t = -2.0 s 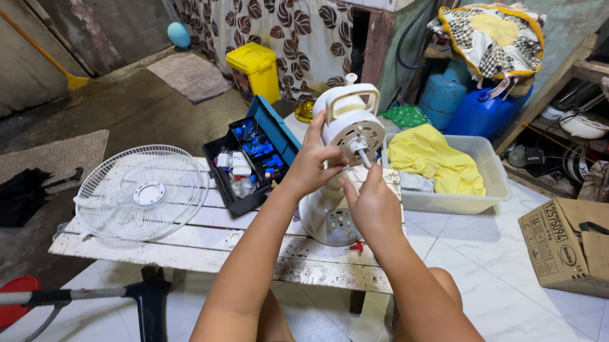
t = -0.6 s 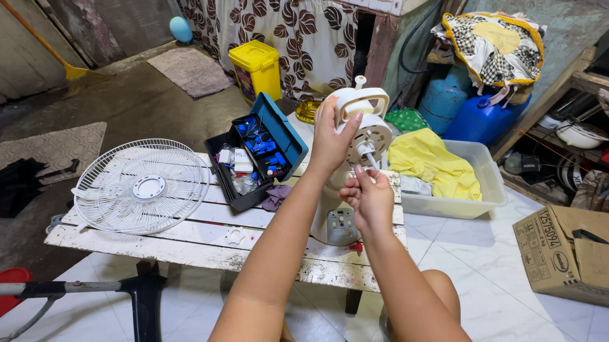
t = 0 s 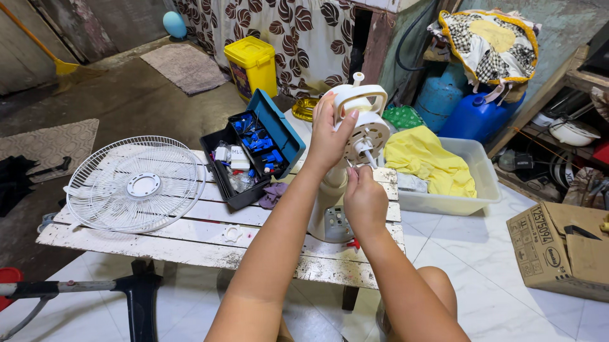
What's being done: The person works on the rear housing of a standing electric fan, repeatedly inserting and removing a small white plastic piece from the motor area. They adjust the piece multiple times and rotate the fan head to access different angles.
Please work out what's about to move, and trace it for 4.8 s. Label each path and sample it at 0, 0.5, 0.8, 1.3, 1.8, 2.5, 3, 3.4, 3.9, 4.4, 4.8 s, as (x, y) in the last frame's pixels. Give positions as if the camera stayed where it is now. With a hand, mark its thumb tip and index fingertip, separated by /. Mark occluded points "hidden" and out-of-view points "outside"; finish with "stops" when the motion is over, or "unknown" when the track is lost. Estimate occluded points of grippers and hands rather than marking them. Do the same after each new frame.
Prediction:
white electric fan body: (354, 148) (356, 149) (355, 148) (355, 148) (354, 150) (354, 145) (350, 142) (350, 138) (351, 136) stops
small white plastic piece: (350, 164) (351, 164) (351, 162) (346, 164) (348, 166) (347, 160) (348, 153) (347, 149) (353, 150) (354, 146) (348, 148)
left hand: (355, 114)/(345, 97) (355, 117)/(346, 97) (353, 115)/(344, 96) (351, 114)/(340, 94) (353, 117)/(343, 99) (347, 110)/(342, 96) (333, 131)/(326, 115) (345, 158)/(346, 146) (350, 154)/(348, 146) (348, 154)/(349, 144) (347, 153)/(343, 140)
right hand: (352, 169)/(350, 175) (355, 166)/(351, 174) (359, 168)/(354, 165) (352, 169)/(342, 167) (354, 170)/(357, 164) (349, 167)/(357, 162) (350, 153)/(353, 153) (356, 147)/(350, 152) (351, 158)/(360, 151) (357, 160)/(361, 146) (347, 152)/(352, 153)

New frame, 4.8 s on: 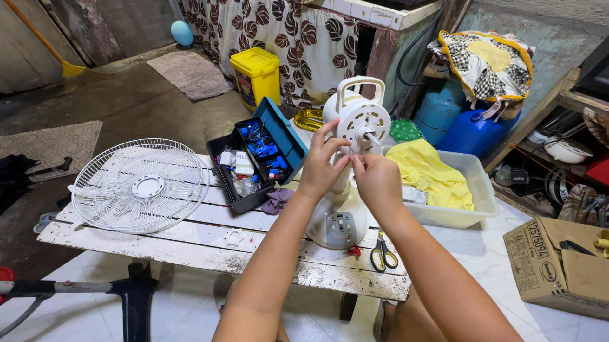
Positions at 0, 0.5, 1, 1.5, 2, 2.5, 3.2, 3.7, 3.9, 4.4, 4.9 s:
left hand: (351, 158)/(348, 145) (353, 157)/(351, 147) (352, 157)/(352, 148) (351, 156)/(354, 146) (348, 168)/(351, 147) (350, 164)/(354, 153) (365, 95)/(357, 90) (359, 99)/(361, 100) stops
right hand: (351, 157)/(355, 158) (356, 166)/(373, 164) (357, 148)/(352, 163) (357, 158)/(364, 153) (351, 156)/(351, 169) (355, 166)/(359, 156) (363, 166)/(361, 151) (360, 167)/(353, 164) (359, 170)/(348, 168) (359, 169)/(360, 158) (362, 176)/(360, 154)

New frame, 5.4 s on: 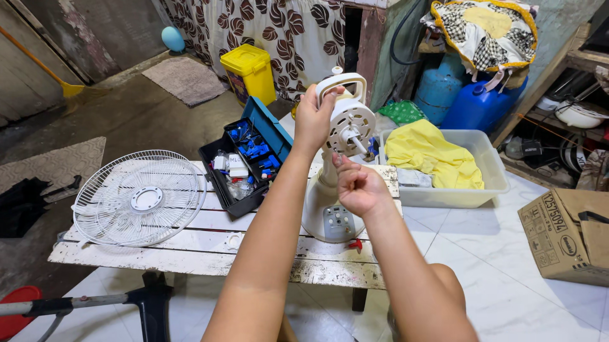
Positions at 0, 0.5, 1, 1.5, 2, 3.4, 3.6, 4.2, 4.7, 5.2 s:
small white plastic piece: (334, 153) (342, 157) (338, 154) (335, 152) (348, 155) (351, 150) hidden hidden hidden hidden
left hand: (334, 91)/(339, 91) (343, 98)/(338, 92) (341, 98)/(337, 93) (336, 93)/(335, 89) (348, 142)/(321, 91) (340, 155)/(329, 164) stops
right hand: (349, 157)/(339, 156) (343, 161)/(343, 155) (349, 173)/(348, 154) (345, 153)/(335, 152) (349, 157)/(342, 163) (355, 155)/(358, 152) (358, 155)/(358, 150) (352, 158)/(353, 158) (357, 150)/(368, 149) (353, 160)/(354, 155)

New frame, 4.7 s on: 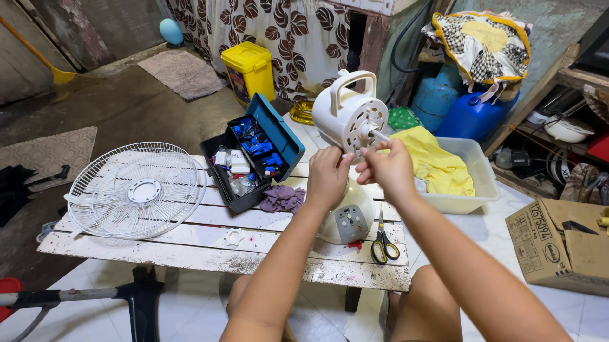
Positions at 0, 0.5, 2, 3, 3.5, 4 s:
right hand: (367, 151)/(376, 150) (364, 160)/(365, 155) (369, 160)/(368, 163) (383, 189)/(388, 187) (402, 130)/(395, 129) (385, 127)/(381, 141)

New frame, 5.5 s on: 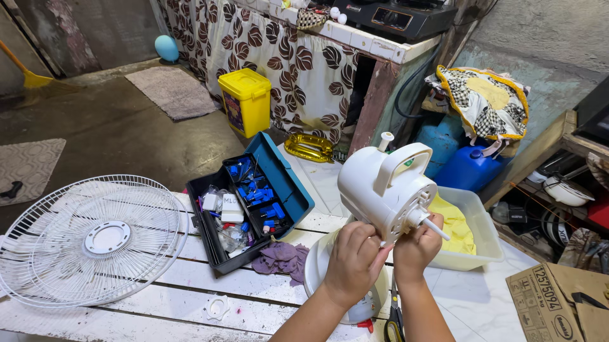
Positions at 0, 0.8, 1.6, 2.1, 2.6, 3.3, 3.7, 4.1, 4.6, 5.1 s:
white electric fan body: (381, 209) (379, 210) (383, 213) (382, 217) (377, 214) (377, 214) (388, 225) (393, 238) (382, 230) (382, 219)
small white plastic piece: hidden hidden (384, 243) hidden hidden hidden (366, 242) (373, 251) hidden hidden
left hand: (390, 249)/(380, 238) (392, 253)/(378, 243) (383, 252)/(377, 245) (383, 251)/(368, 229) (365, 224)/(352, 216) (373, 225)/(356, 223) (386, 247)/(363, 237) (381, 260)/(368, 243) (349, 268)/(340, 251) (385, 247)/(365, 218)
right hand: (422, 213)/(416, 217) (426, 213)/(416, 221) (428, 211)/(424, 229) (427, 214)/(421, 228) (416, 222)/(408, 229) (409, 225)/(408, 231) (437, 235)/(445, 235) (439, 273)/(428, 275) (427, 270)/(429, 278) (446, 297)/(441, 310)

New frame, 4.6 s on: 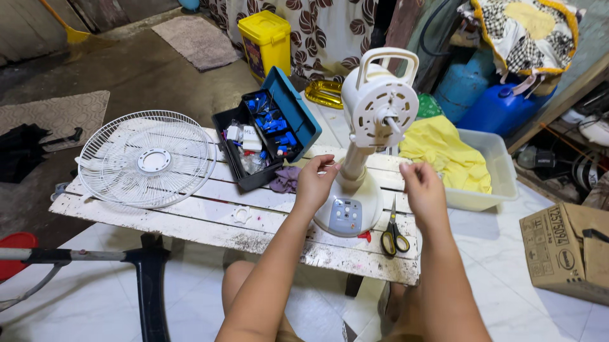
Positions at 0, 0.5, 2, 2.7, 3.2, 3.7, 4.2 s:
white electric fan body: (369, 136) (373, 132) (272, 174) (286, 172) (282, 181) (275, 184) (273, 184)
left hand: (339, 165)/(334, 155) (376, 160)/(362, 137) (258, 175)/(268, 159) (277, 175)/(287, 163) (273, 198)/(283, 185) (289, 220)/(289, 216) (291, 217)/(293, 215)
right hand: (402, 165)/(404, 173) (418, 189)/(414, 201) (334, 212)/(334, 206) (350, 189)/(359, 176) (335, 184)/(338, 174) (336, 186)/(340, 174) (337, 190)/(342, 178)

